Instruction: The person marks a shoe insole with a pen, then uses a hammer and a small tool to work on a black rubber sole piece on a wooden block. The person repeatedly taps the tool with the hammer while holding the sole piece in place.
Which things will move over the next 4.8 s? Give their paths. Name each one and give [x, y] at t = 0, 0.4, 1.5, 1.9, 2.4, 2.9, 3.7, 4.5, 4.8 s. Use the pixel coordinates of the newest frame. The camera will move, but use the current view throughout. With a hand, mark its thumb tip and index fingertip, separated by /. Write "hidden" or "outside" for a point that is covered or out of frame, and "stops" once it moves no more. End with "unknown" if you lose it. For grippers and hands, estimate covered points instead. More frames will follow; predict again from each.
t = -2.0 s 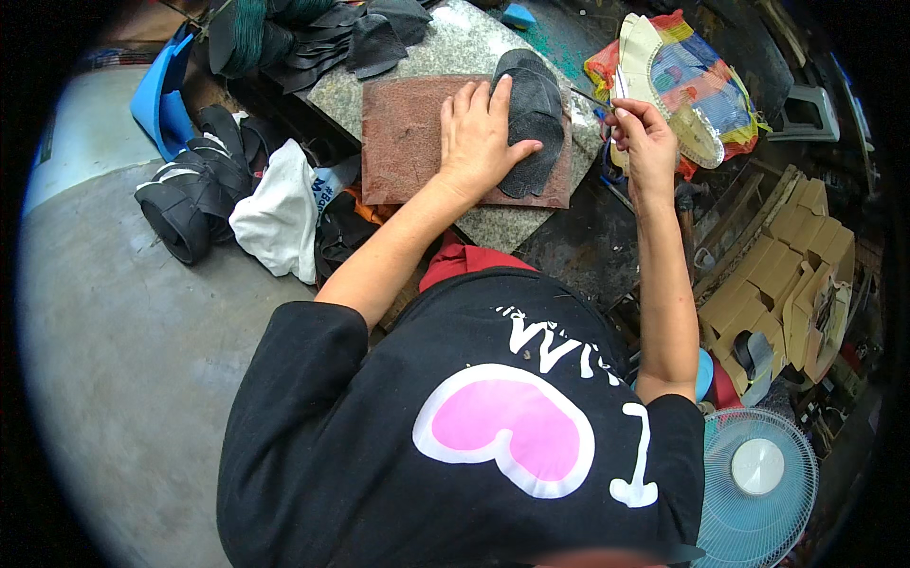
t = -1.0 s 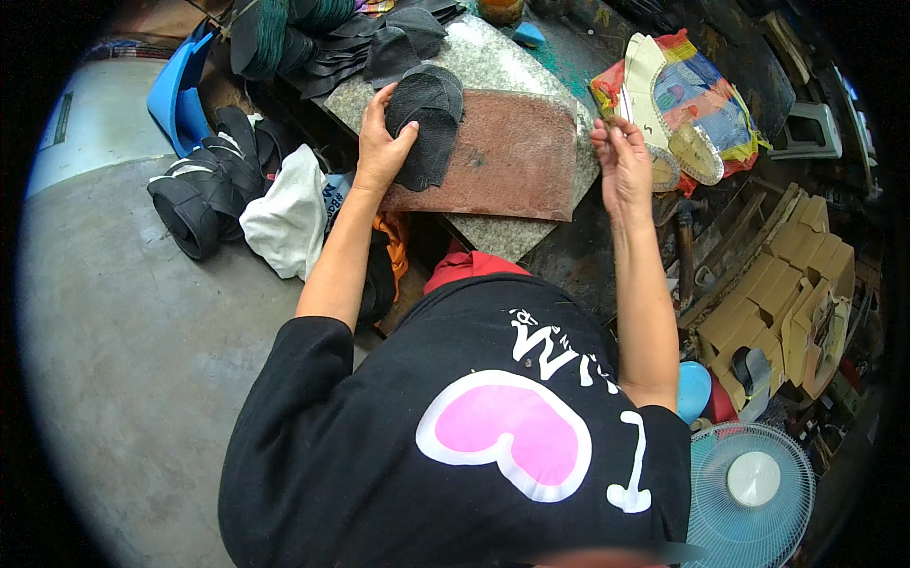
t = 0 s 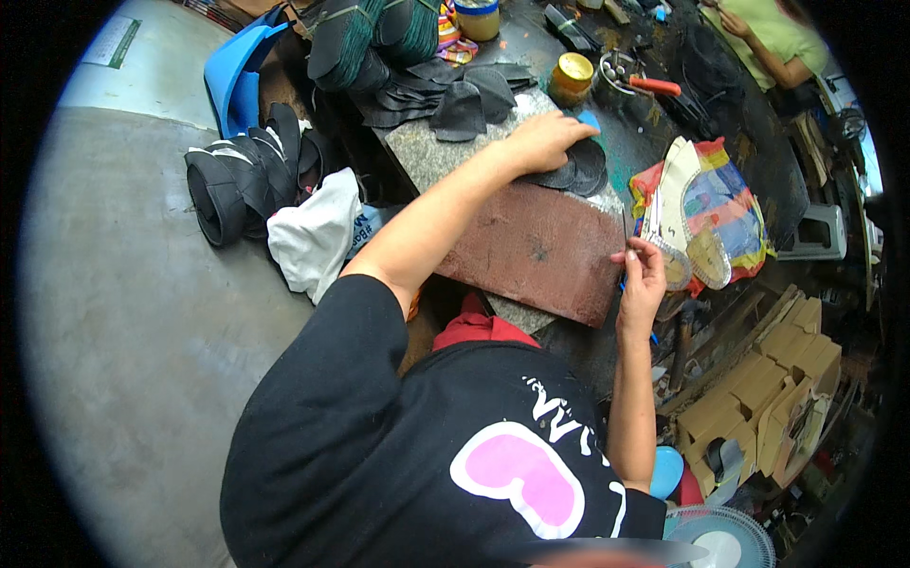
small metal punch: [626, 236] [609, 238] [612, 238] [614, 238] [614, 238] [612, 238] [621, 238] [620, 257] [611, 259]
black leather piece: hidden hidden hidden hidden hidden [476, 87] [555, 188] [545, 152] [571, 160]
black leather piece: [458, 112] [458, 112] [458, 112] [482, 129] [487, 107] [474, 100] stops
left hand: [560, 152]/[595, 133] [546, 159]/[561, 129] [502, 159]/[503, 141] [481, 127]/[480, 113] [480, 97]/[467, 73] [473, 86]/[463, 55] [537, 173]/[540, 165] [523, 120]/[528, 115] [530, 132]/[532, 107]
right hand: [630, 252]/[630, 241] [615, 253]/[613, 244] [617, 256]/[618, 246] [618, 256]/[619, 246] [619, 257]/[619, 247] [617, 257]/[617, 246] [628, 253]/[628, 243] [626, 281]/[626, 269] [618, 283]/[616, 271]

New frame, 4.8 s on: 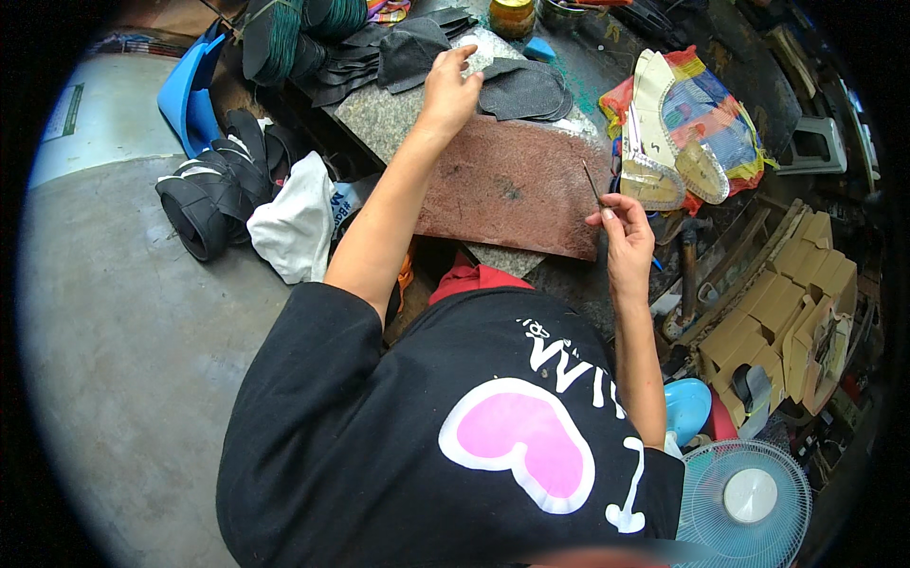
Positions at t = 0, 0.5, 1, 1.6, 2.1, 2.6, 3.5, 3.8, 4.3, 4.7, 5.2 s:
small metal punch: [593, 186] [579, 219] [504, 91] [474, 72] [405, 62] [448, 78] [535, 139] [529, 148] [529, 149] [520, 165] [534, 150]
black leather piece: [520, 88] [520, 88] [520, 88] [516, 93] [445, 64] stops
black leather piece: hidden hidden hidden hidden [523, 87] [574, 106] [568, 166] stops
blue-capped pen: [655, 264] [655, 264] [655, 264] [655, 264] [655, 264] [655, 264] [655, 264] [633, 235] [609, 217] hidden hidden
claw hammer with wooden handle: [690, 258] [690, 258] [690, 258] [690, 258] [690, 258] [690, 258] [690, 258] [690, 258] [690, 258] [689, 252] [672, 242]
left hand: [480, 72]/[476, 46] [564, 227]/[576, 212] [504, 99]/[501, 89] [478, 76]/[476, 74] [411, 63]/[406, 64] [450, 86]/[451, 79] [531, 149]/[532, 140] [527, 157]/[524, 147] [534, 153]/[532, 147] [526, 152]/[523, 146] [540, 153]/[539, 148]
right hand: [605, 210]/[600, 198] [579, 218]/[582, 214] [583, 226]/[588, 210] [585, 229]/[589, 213] [566, 94]/[574, 80] [599, 113]/[606, 109] [635, 193]/[640, 185] [653, 249]/[659, 246] [602, 249]/[611, 240] [683, 268]/[703, 258] [657, 262]/[665, 253]

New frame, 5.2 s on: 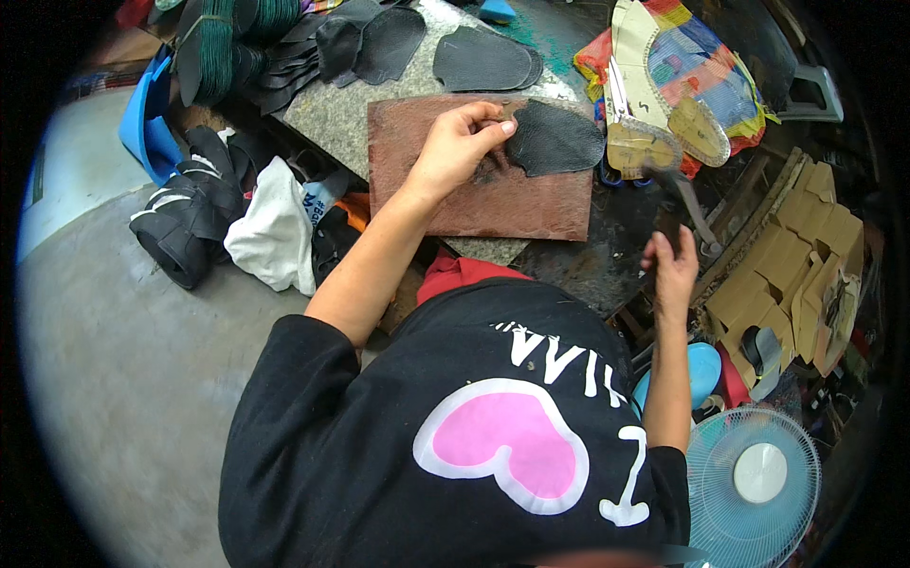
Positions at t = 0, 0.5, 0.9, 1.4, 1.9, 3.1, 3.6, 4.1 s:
small metal punch: [505, 124] [524, 120] [513, 105] [496, 85] [492, 84] [483, 76] [517, 79] [498, 78]
claw hammer with wooden handle: [671, 213] [631, 143] [595, 161] [584, 167] [585, 167] [584, 156] [602, 142] [596, 155]
left hand: [511, 127]/[511, 120] [524, 131]/[518, 120] [516, 116]/[506, 104] [500, 92]/[495, 87] [500, 82]/[496, 76] [495, 74]/[496, 75] [522, 92]/[518, 81] [509, 79]/[506, 76]
right hand: [655, 233]/[663, 220] [627, 168]/[620, 153] [599, 186]/[612, 173] [587, 193]/[605, 176] [586, 194]/[603, 179] [587, 182]/[605, 154] [605, 174]/[624, 140] [596, 177]/[615, 149]

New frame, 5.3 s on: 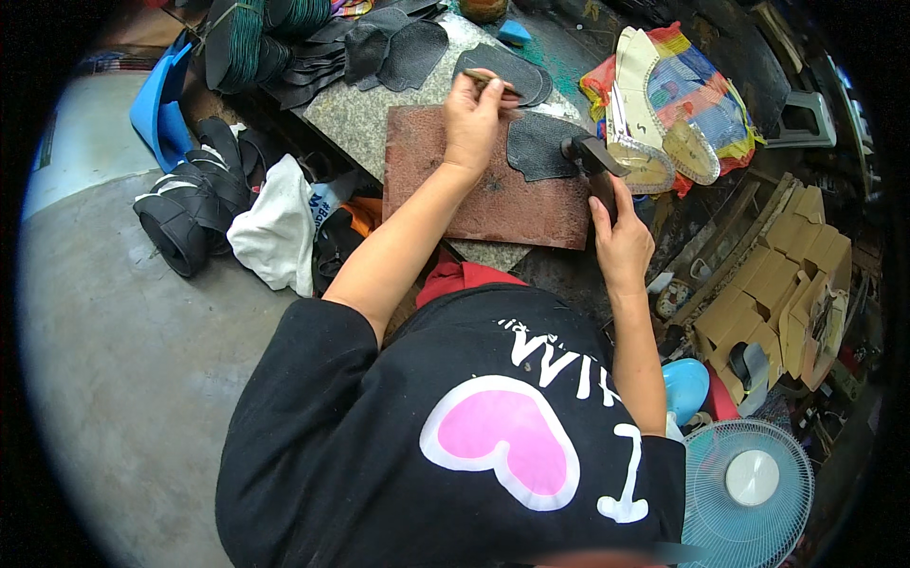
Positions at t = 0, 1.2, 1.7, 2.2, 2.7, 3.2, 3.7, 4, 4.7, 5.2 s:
small metal punch: [492, 84] [505, 166] [493, 155] [495, 158] [480, 152] [510, 152] [520, 130] [511, 120] [520, 122] [528, 104]
black leather piece: [545, 146] [551, 159] [551, 158] [550, 159] [566, 166] [566, 170] [567, 163] [569, 148] [568, 150] [575, 162]
claw hammer with wooden handle: [599, 175] [619, 117] [615, 98] [603, 95] [640, 155] [631, 144] [629, 139] [635, 131] [633, 137] [626, 135]
left hand: [512, 86]/[513, 85] [511, 168]/[507, 162] [499, 157]/[497, 152] [501, 160]/[498, 155] [487, 151]/[487, 146] [516, 152]/[516, 147] [527, 131]/[527, 124] [519, 117]/[518, 114] [527, 124]/[526, 120] [531, 111]/[530, 103]
right hand: [594, 199]/[612, 175] [594, 140]/[605, 131] [589, 123]/[603, 110] [588, 119]/[601, 105] [609, 172]/[624, 165] [603, 164]/[620, 152] [600, 166]/[614, 151] [602, 151]/[622, 140] [601, 158]/[617, 144] [600, 158]/[613, 145]

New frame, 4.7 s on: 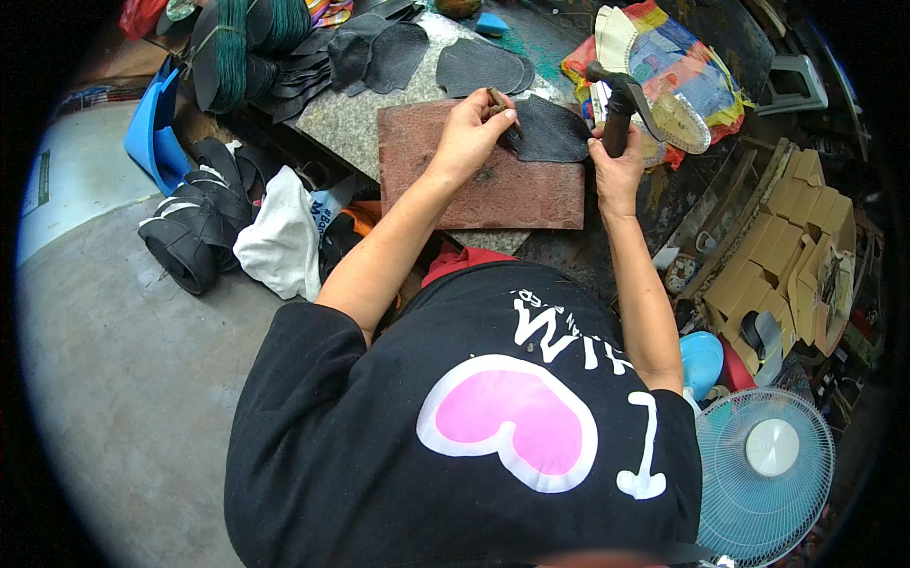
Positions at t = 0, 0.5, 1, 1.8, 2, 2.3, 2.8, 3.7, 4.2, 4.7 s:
small metal punch: [506, 111] [512, 92] [522, 89] [552, 94] [537, 90] [525, 90] [559, 96] [555, 92] [542, 90] [538, 90]
claw hammer with wooden handle: [620, 114] [612, 113] [611, 110] [604, 122] [601, 142] [595, 144] [614, 123] [649, 114] [619, 123] [618, 100]
left hand: [513, 112]/[512, 108] [515, 99]/[513, 91] [529, 89]/[528, 86] [551, 103]/[550, 92] [538, 94]/[536, 86] [533, 90]/[532, 88] [555, 103]/[555, 92] [555, 98]/[553, 86] [547, 97]/[546, 90] [543, 95]/[541, 88]
right hand: [591, 138]/[606, 122] [590, 137]/[601, 123] [587, 138]/[602, 120] [614, 149]/[631, 121] [601, 159]/[614, 139] [595, 162]/[609, 144] [621, 151]/[640, 123] [637, 155]/[650, 131] [597, 142]/[608, 140] [590, 126]/[607, 111]

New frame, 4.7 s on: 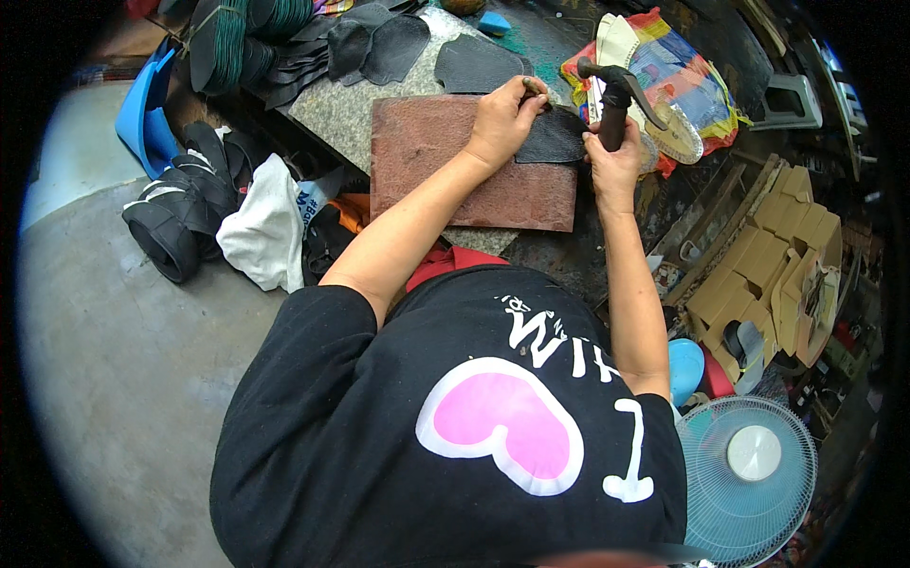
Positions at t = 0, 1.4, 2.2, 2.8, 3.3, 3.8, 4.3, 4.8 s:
small metal punch: [536, 91] [534, 92] [564, 97] [538, 90] [562, 97] [547, 96] [525, 102] [505, 90]
claw hammer with wooden handle: [614, 106] [598, 138] [715, 135] [598, 150] [689, 127] [617, 134] [614, 130] [599, 96]
left hand: [541, 96]/[539, 89] [537, 93]/[537, 88] [560, 106]/[561, 97] [544, 92]/[542, 89] [563, 105]/[562, 94] [548, 103]/[549, 94] [529, 104]/[530, 97] [518, 92]/[520, 86]
right hand: [585, 130]/[603, 117] [593, 156]/[610, 137] [659, 160]/[675, 133] [593, 170]/[611, 151] [659, 167]/[682, 140] [596, 153]/[604, 151] [589, 148]/[600, 142] [575, 123]/[594, 109]

